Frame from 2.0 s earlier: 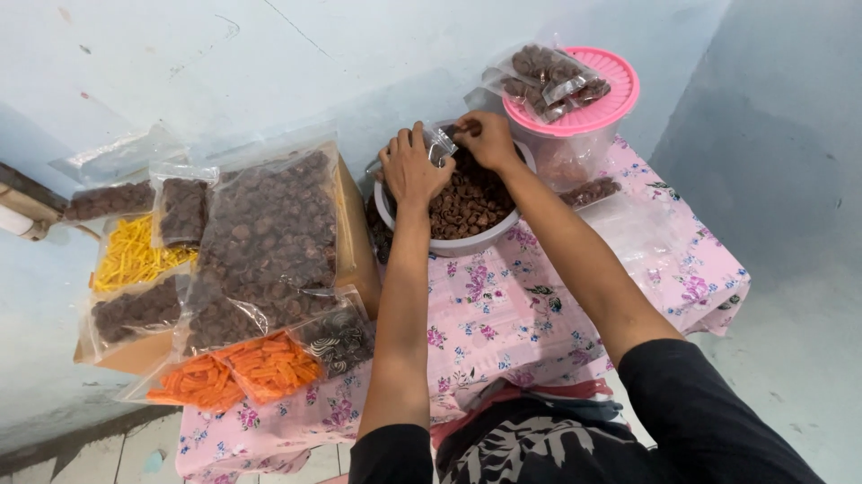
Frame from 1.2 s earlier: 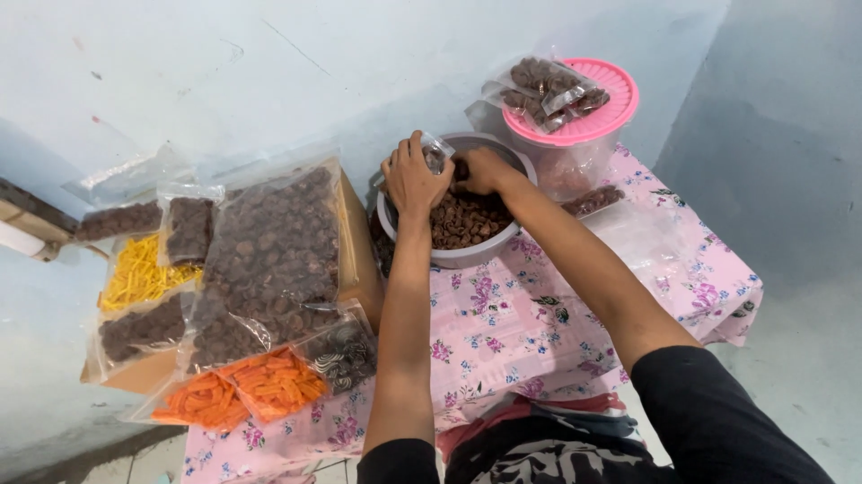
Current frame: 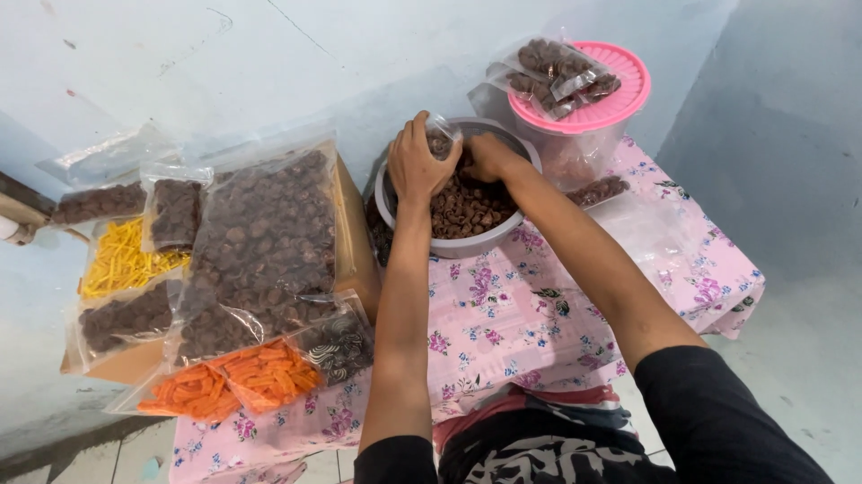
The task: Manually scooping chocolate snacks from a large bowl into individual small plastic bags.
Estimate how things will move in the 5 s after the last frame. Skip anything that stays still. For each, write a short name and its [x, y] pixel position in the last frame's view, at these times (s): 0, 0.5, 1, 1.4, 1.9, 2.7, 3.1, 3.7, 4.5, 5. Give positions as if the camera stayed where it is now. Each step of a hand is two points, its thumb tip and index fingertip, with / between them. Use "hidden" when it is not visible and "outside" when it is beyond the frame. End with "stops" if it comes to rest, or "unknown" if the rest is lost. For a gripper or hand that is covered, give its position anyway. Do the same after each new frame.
right hand: [460, 166]/[462, 161] [458, 156]/[462, 153] [461, 96]/[457, 96] [447, 111]/[443, 106] [454, 157]/[453, 147] [456, 175]/[455, 155] [452, 178]/[455, 164] [459, 175]/[457, 165] [455, 176]/[453, 165] [463, 158]/[461, 156]

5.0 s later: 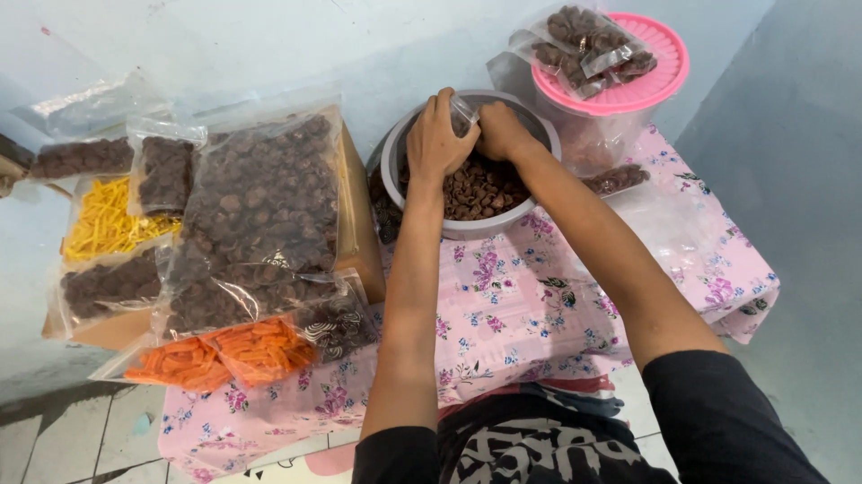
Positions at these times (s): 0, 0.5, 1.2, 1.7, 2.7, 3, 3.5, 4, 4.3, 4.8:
handful of chocolate snacks: hidden [499, 85] [487, 98] [494, 95] hidden hidden hidden hidden hidden hidden
left hand: [474, 120]/[451, 92] [475, 124]/[454, 94] [475, 119]/[451, 91] [474, 120]/[455, 93] [480, 117]/[455, 84] [475, 115]/[452, 82] [472, 103]/[448, 70] [454, 112]/[442, 76] [450, 111]/[435, 74] [448, 111]/[430, 74]
right hand: [479, 134]/[477, 132] [476, 83]/[483, 79] [462, 94]/[462, 86] [466, 85]/[462, 87] [474, 149]/[476, 134] [472, 148]/[475, 135] [481, 125]/[479, 131] [468, 78]/[464, 71] [468, 83]/[457, 79] [474, 83]/[461, 77]

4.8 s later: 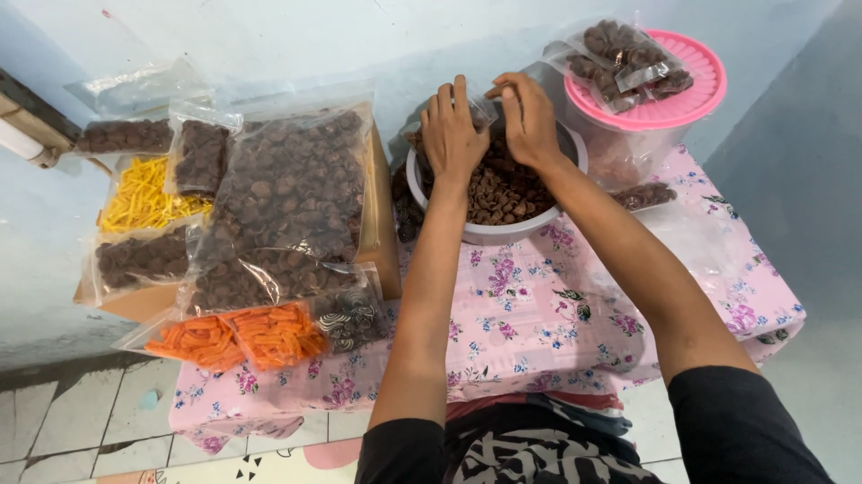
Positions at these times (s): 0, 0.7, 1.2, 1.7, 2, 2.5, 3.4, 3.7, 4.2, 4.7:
left hand: [476, 117]/[462, 80] [475, 113]/[464, 78] [479, 118]/[467, 80] [479, 118]/[467, 82] [478, 116]/[466, 81] [486, 125]/[477, 86] [493, 124]/[483, 90] [498, 124]/[487, 89] [503, 118]/[481, 85] [478, 109]/[459, 80]
right hand: [505, 92]/[493, 86] [487, 153]/[495, 144] [487, 159]/[484, 143] [496, 152]/[491, 144] [504, 122]/[491, 111] [499, 98]/[495, 86] [490, 98]/[501, 97] [493, 95]/[496, 92] [497, 110]/[491, 115] [492, 141]/[497, 139]

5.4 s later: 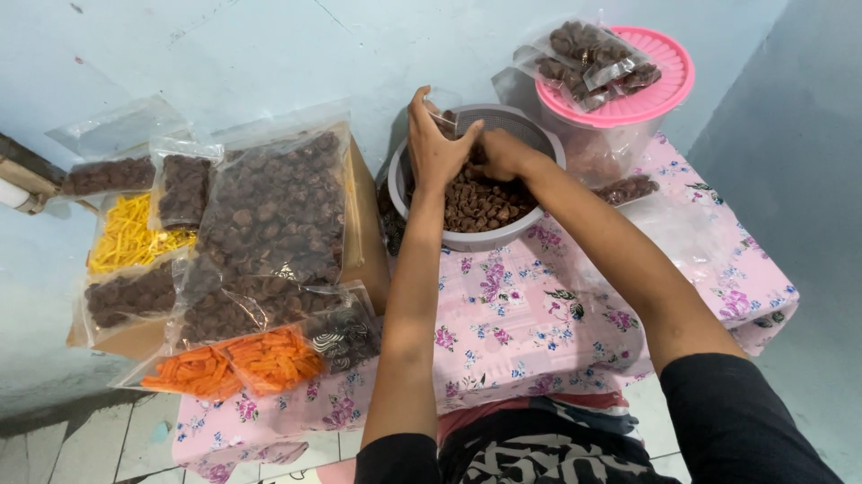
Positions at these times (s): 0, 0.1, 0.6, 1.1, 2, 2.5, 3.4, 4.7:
small clear plastic bag: [443, 118] [442, 116] [457, 119] [463, 121] [460, 124] [457, 119] [445, 112] [454, 116]
left hand: [477, 123]/[425, 88] [470, 130]/[423, 87] [466, 129]/[454, 97] [477, 132]/[456, 98] [468, 136]/[458, 110] [470, 127]/[455, 107] [461, 122]/[431, 88] [475, 124]/[440, 77]
right hand: [476, 168]/[476, 157] [472, 160]/[473, 151] [480, 88]/[479, 78] [471, 101]/[470, 91] [464, 109]/[468, 101] [469, 111]/[462, 111] [462, 179]/[468, 167] [471, 174]/[478, 159]

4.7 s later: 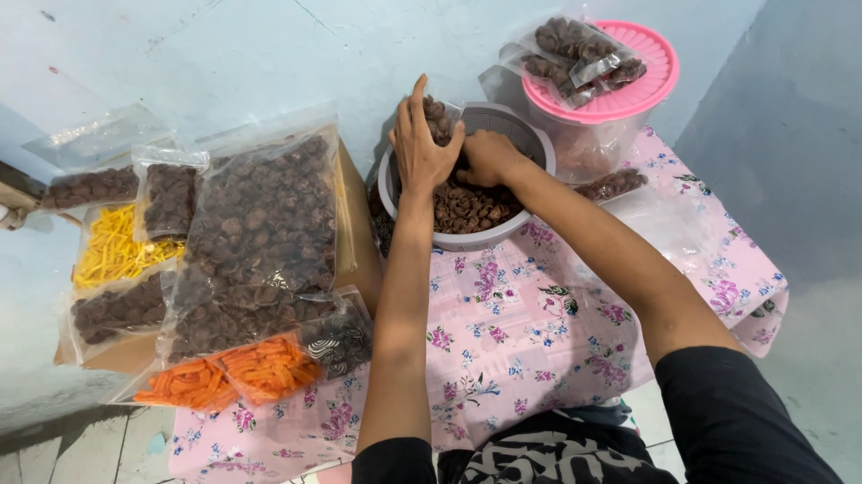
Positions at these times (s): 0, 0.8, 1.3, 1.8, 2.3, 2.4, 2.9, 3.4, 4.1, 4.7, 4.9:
left hand: [461, 125]/[423, 78] [451, 137]/[429, 91] [450, 138]/[430, 94] [449, 137]/[429, 94] [459, 125]/[431, 95] [457, 124]/[429, 95] [458, 133]/[435, 100] [456, 137]/[437, 103] [461, 138]/[442, 104] [456, 126]/[429, 97] [456, 124]/[425, 94]
right hand: [459, 175]/[466, 159] [459, 154]/[460, 141] [470, 166]/[468, 153] [462, 176]/[468, 163] [467, 141]/[459, 137] [469, 129]/[458, 125] [465, 96]/[463, 90] [457, 105]/[458, 99] [455, 107]/[452, 96] [474, 108]/[473, 99] [455, 177]/[455, 158]

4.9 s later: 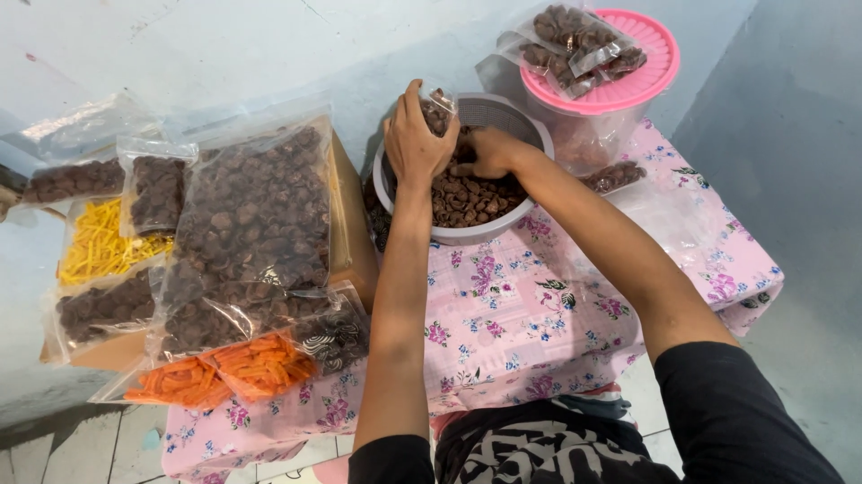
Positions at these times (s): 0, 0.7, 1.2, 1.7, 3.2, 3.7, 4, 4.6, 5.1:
left hand: [454, 113]/[422, 83] [456, 118]/[423, 84] [457, 123]/[431, 88] stops
right hand: [452, 168]/[452, 148] [459, 159]/[469, 152] [469, 173]/[468, 160] [471, 162]/[470, 151] [476, 150]/[475, 138] [470, 151]/[477, 141] [463, 166]/[477, 150] [475, 147]/[476, 137] [474, 119]/[469, 112]

